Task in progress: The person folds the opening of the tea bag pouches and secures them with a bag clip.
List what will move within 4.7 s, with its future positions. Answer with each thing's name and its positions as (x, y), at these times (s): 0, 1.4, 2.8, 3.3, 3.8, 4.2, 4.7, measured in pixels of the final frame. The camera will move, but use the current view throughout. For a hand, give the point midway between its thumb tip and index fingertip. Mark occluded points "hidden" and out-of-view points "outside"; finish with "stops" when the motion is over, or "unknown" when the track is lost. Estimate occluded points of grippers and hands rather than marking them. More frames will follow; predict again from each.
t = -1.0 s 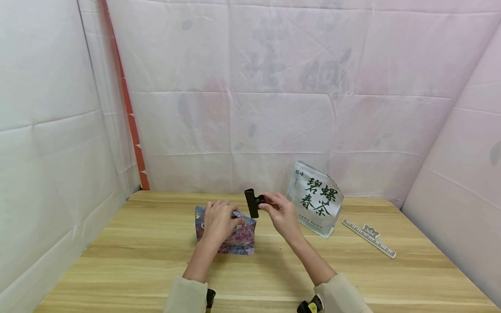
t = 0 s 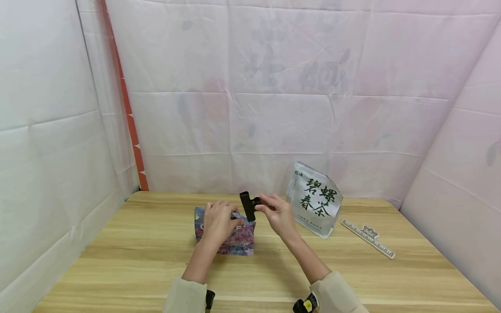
colorful CHAGEE tea pouch: (225, 233) (226, 233) (225, 232) (223, 231) (215, 227) (211, 224) hidden
black bag clip: (249, 206) (245, 212) (236, 214) (238, 215) (228, 210) (226, 208) hidden
left hand: (248, 221) (232, 218) (225, 219) (214, 217) (205, 212) (202, 209) unknown
right hand: (264, 203) (259, 210) (250, 217) (251, 230) (242, 224) (240, 222) unknown

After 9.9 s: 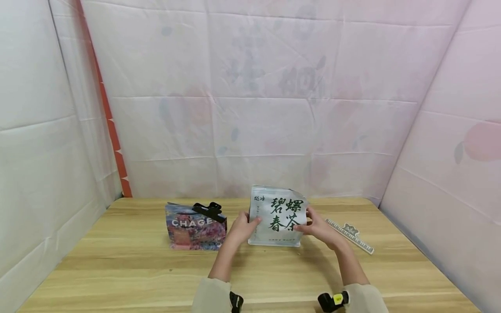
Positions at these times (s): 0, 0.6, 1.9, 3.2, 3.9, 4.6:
right hand: (304, 219) (302, 220) (300, 224) (304, 207) (306, 203) (303, 206)

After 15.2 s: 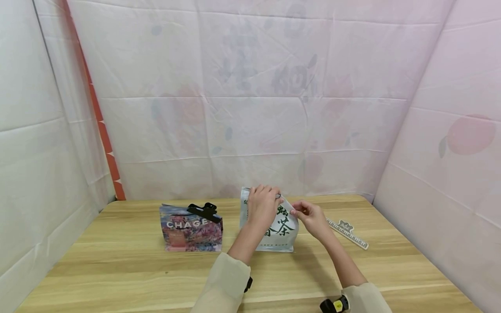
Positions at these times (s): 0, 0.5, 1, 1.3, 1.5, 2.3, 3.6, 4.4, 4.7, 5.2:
long white patterned bag clip: (344, 231) (344, 231) (344, 231) (344, 231) (344, 231) (344, 231) (343, 233) (341, 228) (336, 222) (326, 215)
right hand: (299, 212) (303, 208) (324, 206) (340, 210) (346, 214) (359, 234) (351, 230) (350, 224) (345, 218) (337, 210)

